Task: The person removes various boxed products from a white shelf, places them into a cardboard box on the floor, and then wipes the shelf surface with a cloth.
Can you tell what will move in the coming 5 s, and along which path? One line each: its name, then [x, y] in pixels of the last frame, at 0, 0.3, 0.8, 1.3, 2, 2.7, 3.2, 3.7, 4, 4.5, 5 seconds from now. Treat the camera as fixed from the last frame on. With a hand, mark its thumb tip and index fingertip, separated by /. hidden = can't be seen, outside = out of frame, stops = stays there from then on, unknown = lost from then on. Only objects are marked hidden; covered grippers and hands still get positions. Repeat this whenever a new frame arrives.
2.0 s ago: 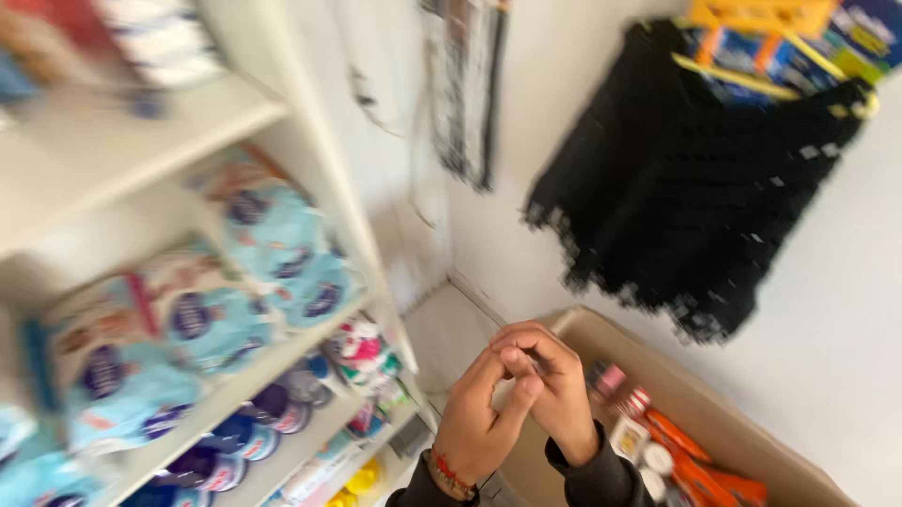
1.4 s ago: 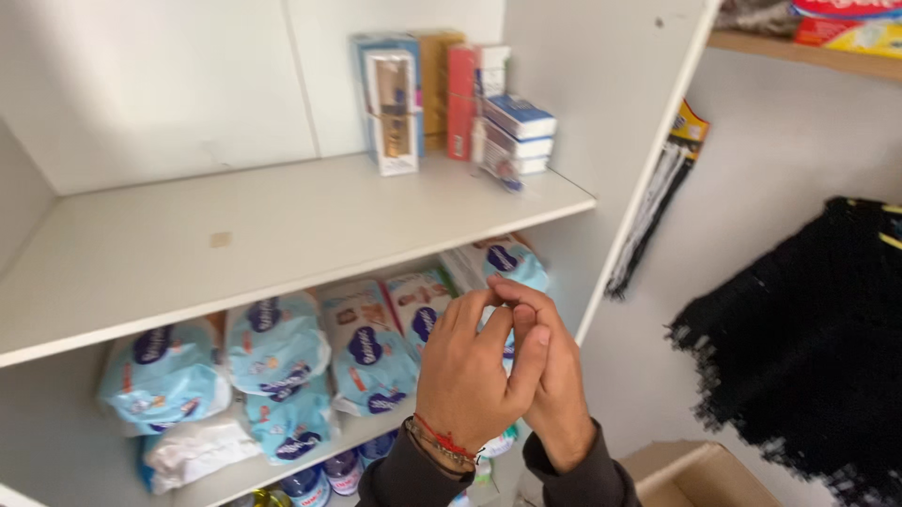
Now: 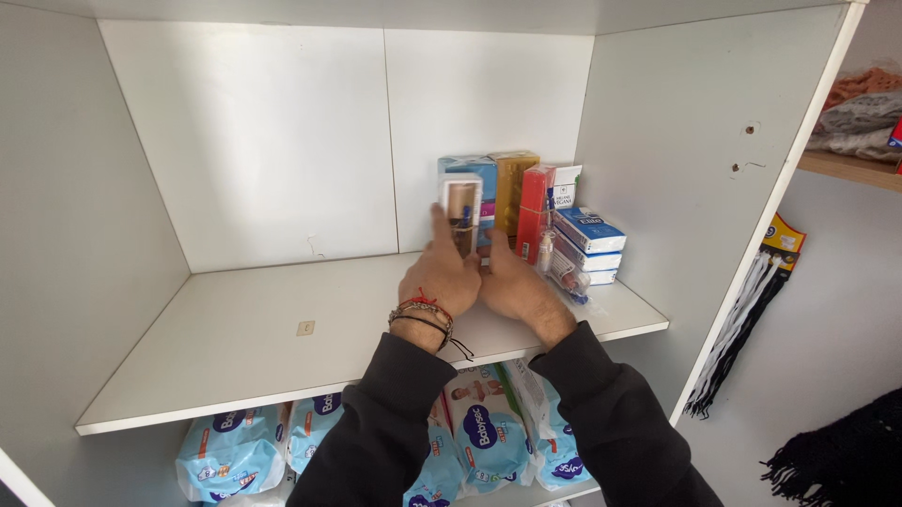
white perfume box with gold scale pattern: [461, 218] [454, 221] [476, 223] [479, 225] [473, 229] [457, 259] [538, 319] outside outside outside outside
red box: [534, 213] [534, 213] [534, 212] [531, 218] [506, 232] [500, 275] [602, 335] outside outside outside outside
left hand: [470, 257]/[441, 208] [464, 246]/[433, 241] [483, 265]/[464, 260] [489, 269]/[460, 247] [482, 273]/[449, 240] [481, 310]/[449, 271] [573, 399]/[522, 347] outside/[769, 454] outside outside outside
right hand: [461, 268]/[488, 232] [473, 277]/[470, 240] [538, 214]/[538, 184] [529, 210]/[537, 175] [504, 219]/[515, 183] [485, 276]/[505, 208] [577, 341]/[621, 253] outside/[866, 497] outside outside outside

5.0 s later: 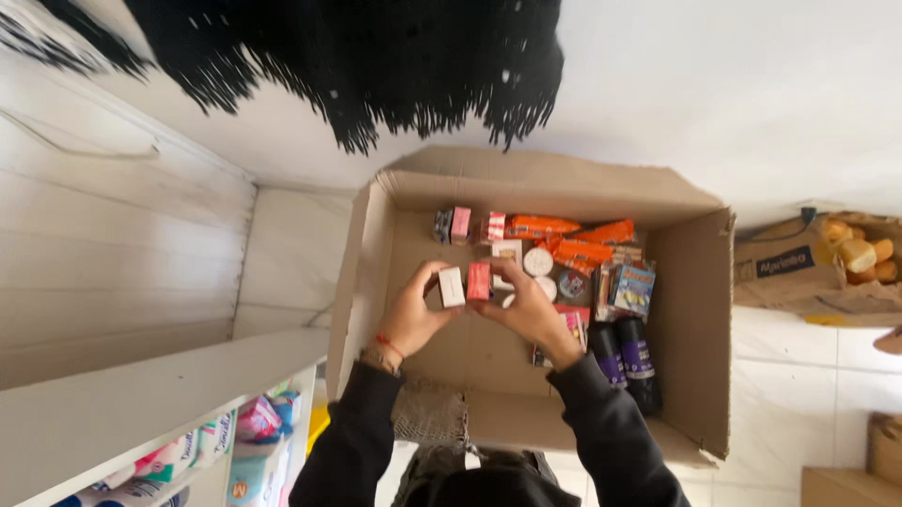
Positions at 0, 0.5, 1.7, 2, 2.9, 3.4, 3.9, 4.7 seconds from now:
white perfume box with gold scale pattern: [451, 287] [444, 268] [424, 260] hidden hidden hidden hidden hidden
red box: [479, 282] [467, 268] [453, 256] hidden hidden hidden hidden hidden
left hand: [464, 310]/[453, 270] [448, 283]/[445, 251] [443, 294]/[437, 255] [349, 363]/[341, 348] unknown
right hand: [467, 313]/[475, 262] [461, 288]/[467, 251] [441, 287]/[433, 258] [355, 360]/[335, 344] unknown

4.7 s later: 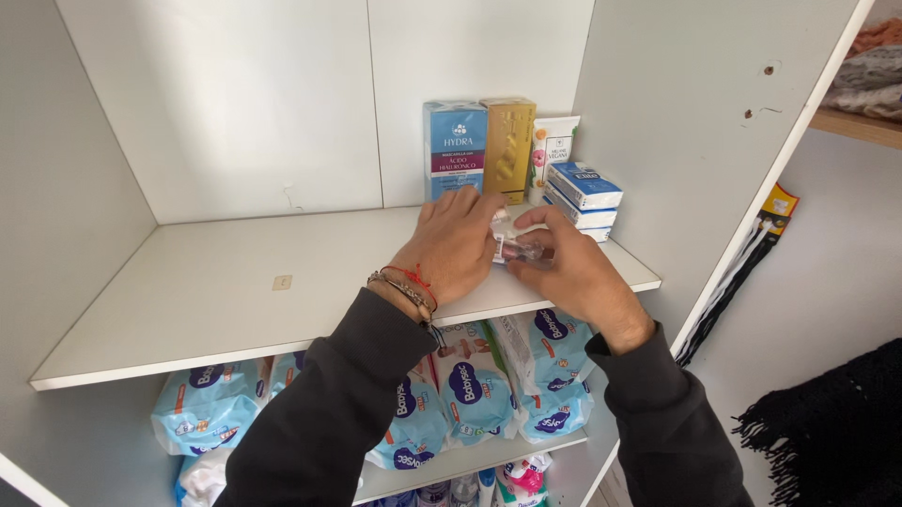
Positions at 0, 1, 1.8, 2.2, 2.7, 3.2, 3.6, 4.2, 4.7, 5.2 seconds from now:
clear plastic cosmetics packet: [516, 245] [512, 252] [522, 234] [565, 221] [739, 432] outside outside outside outside outside
blue and white tissue pack: [584, 184] [581, 185] [597, 223] [616, 286] [781, 485] outside outside outside outside outside
left hand: [487, 235]/[500, 207] [512, 265]/[508, 239] [516, 261]/[516, 229] [575, 250]/[555, 206] [762, 462]/[734, 379] outside outside outside outside outside
right hand: [513, 270]/[519, 226] [577, 219]/[601, 175] [596, 257]/[624, 246] [646, 326]/[664, 322] [780, 500]/outside outside outside outside outside outside

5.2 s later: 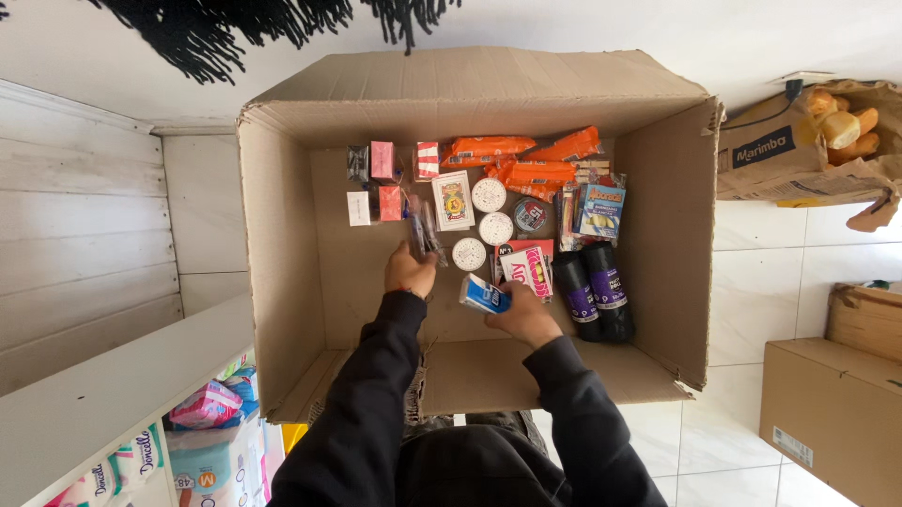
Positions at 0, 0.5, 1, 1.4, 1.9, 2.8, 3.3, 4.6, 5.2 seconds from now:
blue and white tissue pack: [485, 294] [461, 288] [468, 283] stops
left hand: [433, 255]/[405, 239] [452, 291]/[435, 279] [449, 276]/[451, 274] [431, 264]/[427, 249] outside unknown
right hand: [480, 325]/[497, 292] [467, 316]/[483, 277] [474, 304]/[477, 287] [439, 264]/[422, 255] outside unknown

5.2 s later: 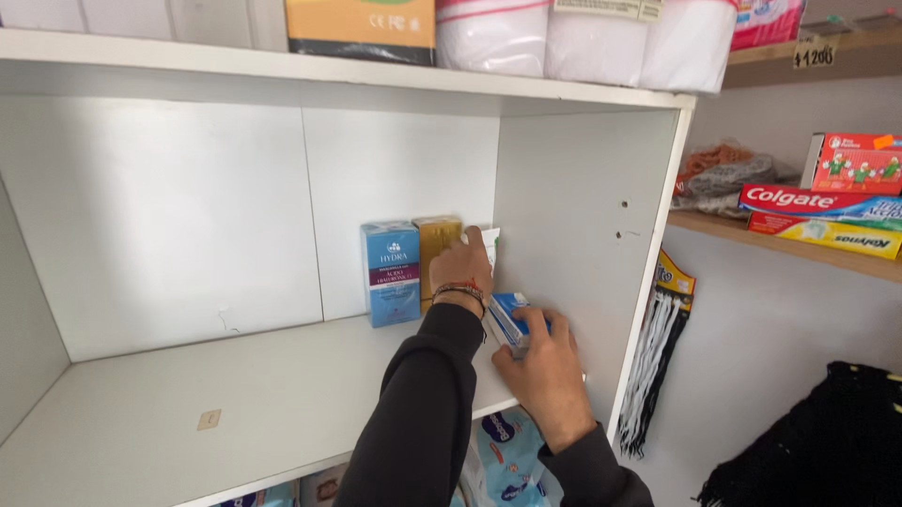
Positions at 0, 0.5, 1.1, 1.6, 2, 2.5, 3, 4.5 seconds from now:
pair of blue and white tissue packs: [509, 321] [507, 325] [493, 338] [505, 375] outside outside outside outside
white floral cream tube: [488, 248] [489, 255] [440, 329] [456, 353] [560, 489] outside outside outside
left hand: [487, 265]/[467, 229] [478, 262]/[474, 250] [453, 308]/[443, 293] [492, 362]/[462, 331] outside outside outside outside
right hand: [506, 353]/[513, 312] [510, 354]/[517, 317] [509, 367]/[508, 331] [491, 400]/[506, 371] outside outside outside outside

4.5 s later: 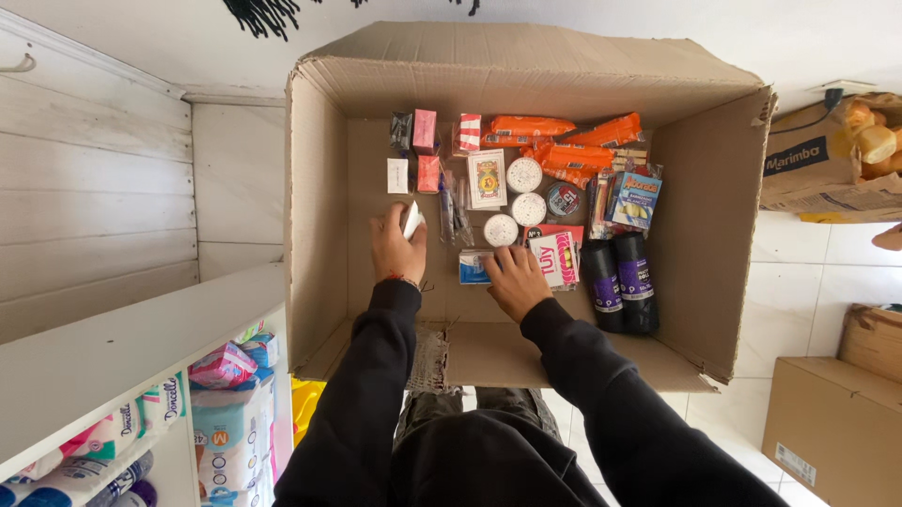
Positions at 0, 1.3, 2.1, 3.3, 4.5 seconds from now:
left hand: [421, 226]/[405, 209] [224, 494]/[216, 497] unknown
right hand: [494, 289]/[486, 258] [268, 426]/[264, 474] unknown

